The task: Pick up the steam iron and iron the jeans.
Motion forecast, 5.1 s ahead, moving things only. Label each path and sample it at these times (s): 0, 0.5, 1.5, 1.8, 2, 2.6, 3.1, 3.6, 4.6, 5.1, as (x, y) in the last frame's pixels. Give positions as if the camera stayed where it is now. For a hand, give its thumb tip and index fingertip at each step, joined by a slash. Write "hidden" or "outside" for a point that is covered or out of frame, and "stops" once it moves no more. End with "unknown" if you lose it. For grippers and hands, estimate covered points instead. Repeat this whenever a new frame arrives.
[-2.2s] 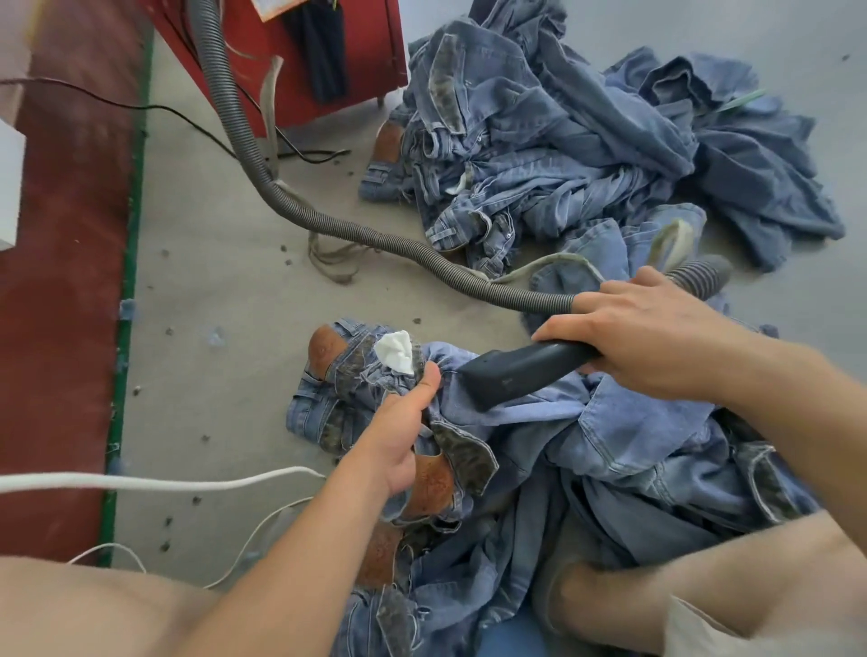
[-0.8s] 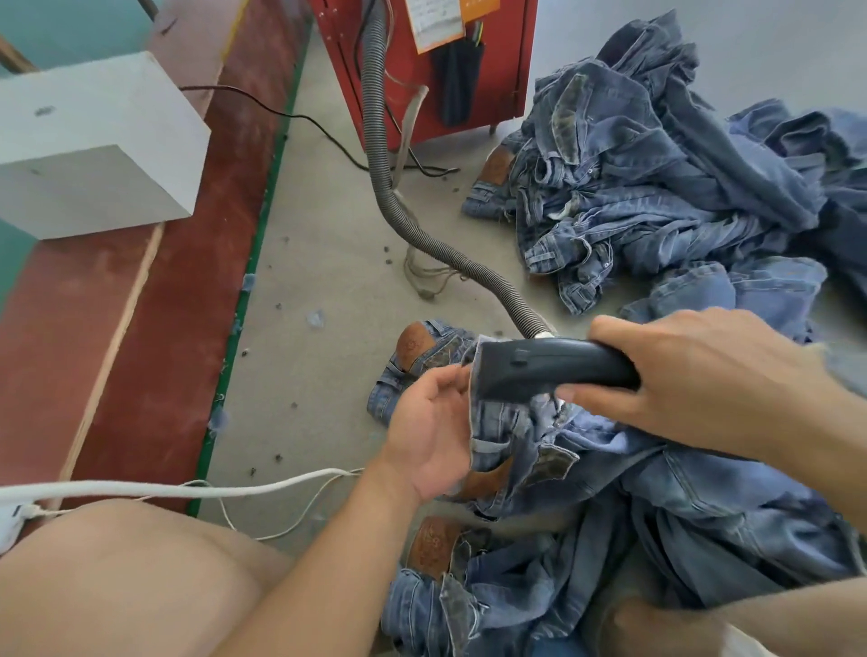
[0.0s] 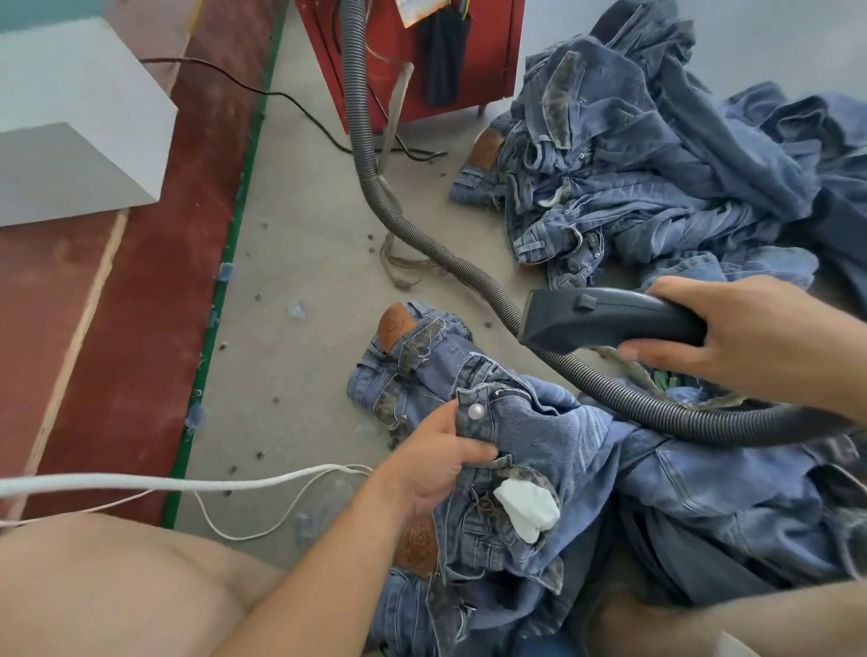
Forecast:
black steam iron handpiece with gray hose: (620, 318) (614, 344) (590, 379) (621, 368) (583, 376) (570, 365) (579, 358) (589, 336) (565, 316) (598, 370)
blue jeans with white pocket lining: (555, 467) (554, 472) (565, 505) (567, 505) (568, 509) (566, 496) (571, 494) (574, 485) (553, 464) (557, 449)
left hand: (498, 458)/(510, 420) (474, 390)/(513, 405) (524, 499)/(555, 464) (519, 494)/(552, 456) (537, 500)/(571, 462) (529, 470)/(509, 456) (540, 453)/(541, 422) (547, 452)/(555, 444) (458, 436)/(452, 408) (477, 427)/(481, 428)
right hand: (637, 346)/(645, 318) (642, 365)/(632, 338) (587, 394)/(610, 382) (626, 376)/(629, 366) (579, 392)/(589, 373) (570, 374)/(583, 359) (575, 365)/(592, 362) (591, 347)/(606, 350) (558, 340)/(591, 323) (606, 376)/(601, 349)

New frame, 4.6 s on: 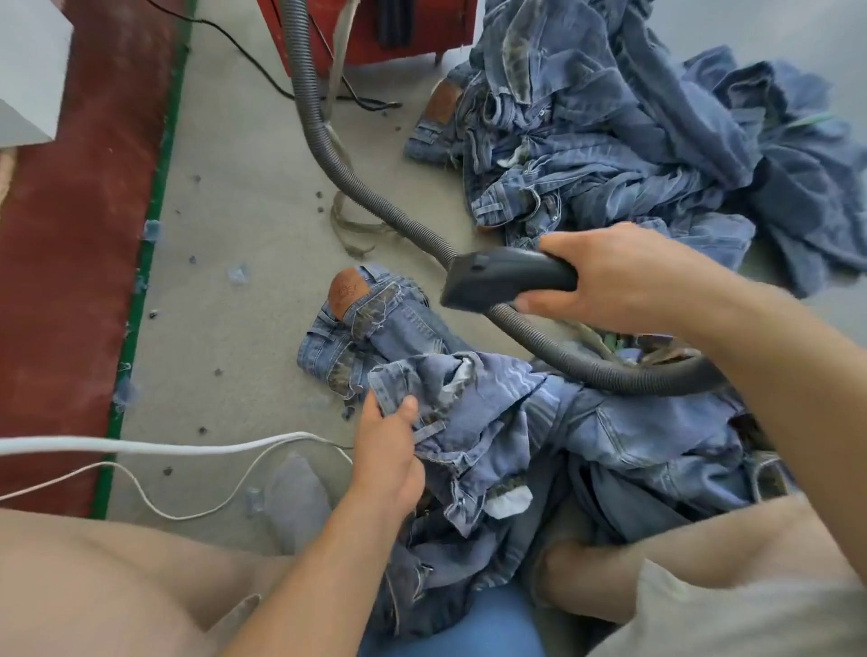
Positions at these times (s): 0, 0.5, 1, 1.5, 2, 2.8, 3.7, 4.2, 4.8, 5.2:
black steam iron handpiece with gray hose: (522, 275) (553, 332) (585, 333) (576, 346) (518, 347) (571, 267) (534, 269) (585, 288) (591, 308) (585, 325)
blue jeans with white pocket lining: (508, 427) (512, 412) (528, 409) (545, 412) (530, 415) (516, 421) (508, 418) (525, 407) (529, 407) (538, 401)
left hand: (414, 402)/(408, 374) (433, 393)/(437, 394) (474, 396)/(486, 396) (476, 359)/(506, 363) (407, 302)/(475, 334) (406, 332)/(462, 349) (347, 375)/(370, 405) (446, 415)/(458, 398) (484, 397)/(488, 395) (488, 397)/(496, 386)
right hand: (514, 300)/(547, 283) (561, 337)/(557, 311) (597, 339)/(585, 311) (589, 344)/(576, 321) (532, 361)/(517, 323) (572, 304)/(585, 282) (542, 299)/(564, 273) (610, 278)/(587, 263) (621, 307)/(594, 288) (613, 315)/(590, 305)

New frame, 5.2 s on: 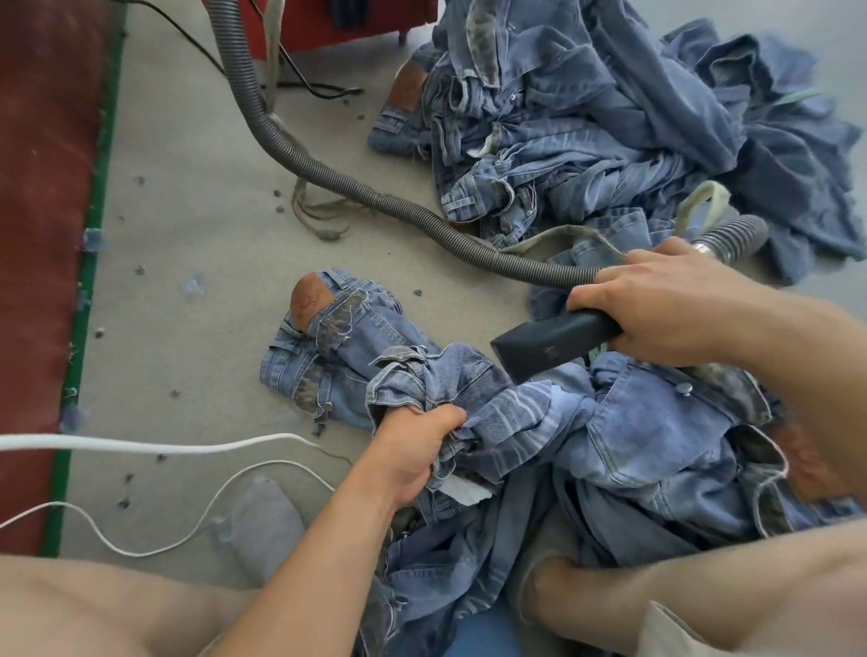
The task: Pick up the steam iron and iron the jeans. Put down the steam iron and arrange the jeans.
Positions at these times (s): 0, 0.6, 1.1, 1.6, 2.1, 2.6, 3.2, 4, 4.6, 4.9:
black steam iron handpiece with gray hose: (562, 339) (525, 354) (548, 330) (527, 364) (556, 293) (636, 242) (477, 175) (468, 278) (415, 276) (180, 306)
blue jeans with white pocket lining: (515, 420) (516, 420) (516, 421) (518, 435) (496, 431) (497, 424) (468, 394) (456, 420) (495, 396) (495, 396)
left hand: (461, 418)/(469, 405) (459, 407)/(461, 402) (458, 412)/(464, 399) (459, 422)/(464, 412) (354, 376)/(403, 378) (347, 420)/(368, 417) (382, 443)/(398, 409) (444, 385)/(452, 375) (397, 273)/(352, 292) (226, 328)/(224, 332)
right hand: (592, 327)/(566, 316) (559, 339)/(521, 330) (593, 325)/(551, 316) (580, 350)/(538, 343) (583, 321)/(612, 281) (630, 292)/(673, 261) (466, 219)/(513, 219) (467, 234)/(455, 275) (391, 285)/(366, 297) (258, 349)/(256, 357)

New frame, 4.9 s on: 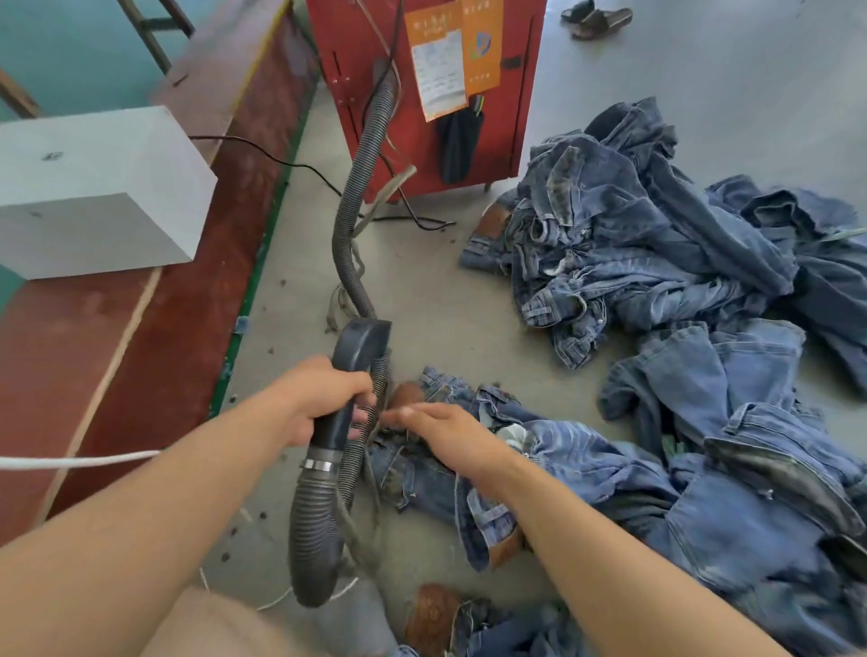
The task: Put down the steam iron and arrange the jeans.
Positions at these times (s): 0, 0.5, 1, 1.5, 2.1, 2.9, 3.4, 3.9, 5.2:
black steam iron handpiece with gray hose: (347, 379) (391, 384) (403, 374) (409, 370) (427, 385) (493, 415) (487, 399) (505, 402) (526, 398)
blue jeans with white pocket lining: (569, 467) (558, 443) (593, 423) (598, 446) (601, 490) (622, 487) (635, 477) (637, 480) (643, 490)
left hand: (376, 398)/(372, 402) (400, 405)/(391, 397) (415, 400)/(407, 391) (416, 395)/(410, 388) (435, 410)/(426, 407) (494, 457)/(480, 448) (512, 428)/(502, 429) (519, 439)/(508, 437) (551, 427)/(542, 434)
right hand: (399, 416)/(390, 424) (641, 404)/(630, 415) (641, 345)/(670, 330) (666, 457)/(634, 461) (600, 488)/(583, 475) (606, 469)/(585, 449) (608, 477)/(581, 437) (648, 457)/(585, 436) (644, 409)/(596, 410)

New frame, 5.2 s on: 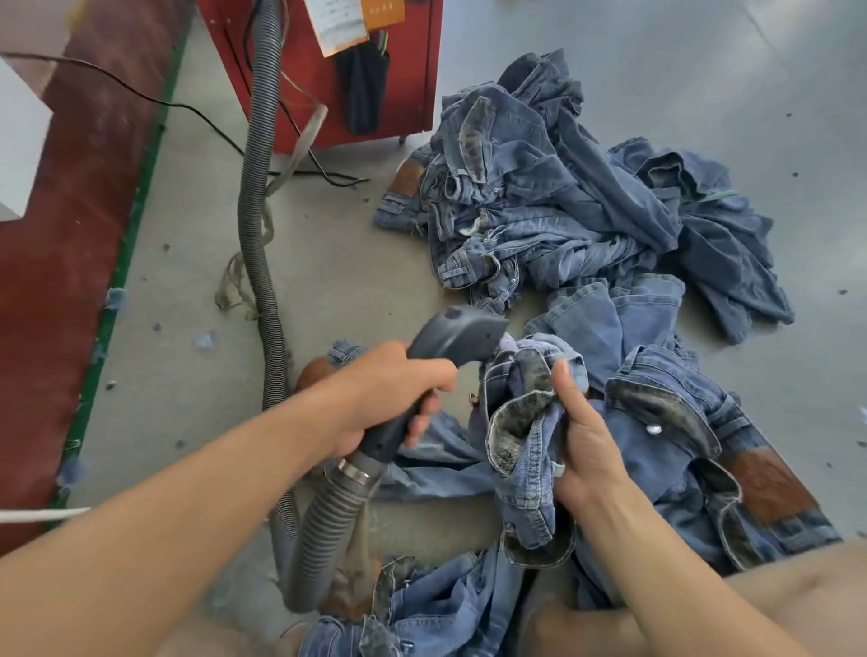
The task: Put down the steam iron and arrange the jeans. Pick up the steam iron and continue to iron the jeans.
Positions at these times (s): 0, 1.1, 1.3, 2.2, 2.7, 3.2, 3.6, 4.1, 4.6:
black steam iron handpiece with gray hose: (427, 359) (416, 386) (423, 387) (426, 356) (382, 349) (346, 342) (357, 349) (345, 340) (430, 357)
blue jeans with white pocket lining: (535, 440) (529, 478) (534, 455) (520, 443) (536, 438) (621, 400) (531, 420) (576, 367) (615, 325)
blue jeans with brown leather patch: (433, 463) (433, 463) (433, 463) (433, 463) (433, 463) (433, 463) (433, 463) (433, 463) (353, 429)
left hand: (453, 387)/(444, 395) (437, 422)/(424, 424) (434, 433)/(411, 429) (452, 377)/(439, 392) (416, 361)/(404, 365) (358, 309)/(371, 334) (366, 318)/(381, 342) (354, 311)/(367, 334) (351, 336)/(378, 360)
right hand: (544, 361)/(501, 367) (524, 449)/(528, 460) (555, 391)/(542, 392) (537, 386)/(512, 388) (550, 374)/(548, 371) (701, 309)/(724, 319) (505, 435)/(484, 415) (590, 371)/(623, 350) (407, 346)/(401, 367)

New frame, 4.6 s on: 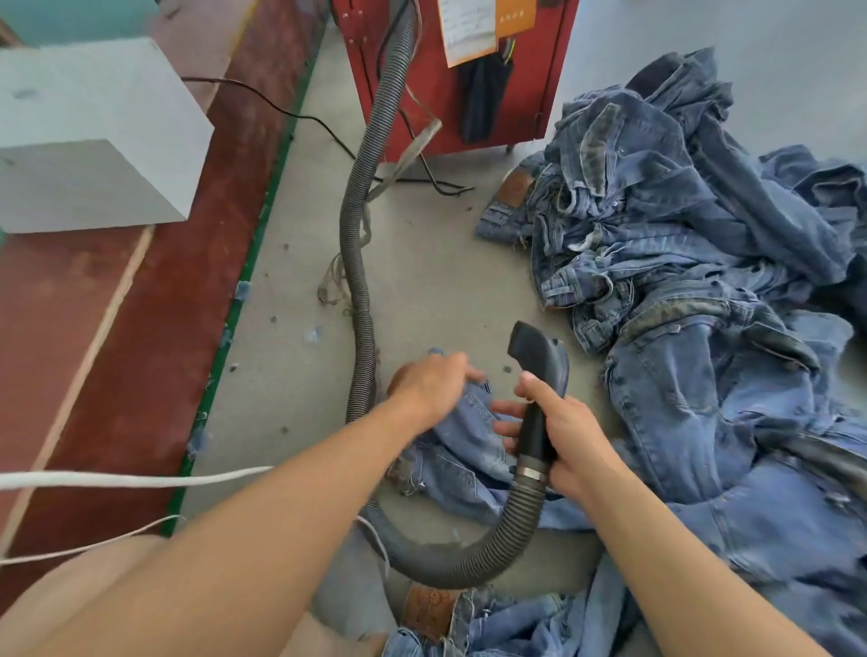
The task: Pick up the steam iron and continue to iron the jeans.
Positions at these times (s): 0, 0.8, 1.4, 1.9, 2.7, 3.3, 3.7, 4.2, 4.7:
black steam iron handpiece with gray hose: (542, 386) (622, 398) (659, 369) (685, 390) (710, 397) (701, 412) (671, 434) (648, 429) (689, 435)
blue jeans with brown leather patch: (461, 454) (508, 390) (555, 418) (571, 416) (572, 414) (576, 426) (566, 425) (571, 447) (566, 438)
left hand: (459, 353)/(482, 380) (446, 300)/(478, 311) (514, 305)/(541, 337) (517, 342)/(544, 316) (505, 300)/(527, 303) (533, 327)/(548, 323) (521, 313)/(548, 319) (532, 311)/(548, 322) (569, 322)/(527, 297)
right hand: (518, 372)/(508, 392) (601, 410)/(619, 432) (626, 402)/(652, 403) (659, 436)/(687, 452) (675, 438)/(704, 437) (666, 455)/(680, 453) (644, 478)/(669, 473) (643, 478)/(668, 452) (672, 491)/(696, 460)

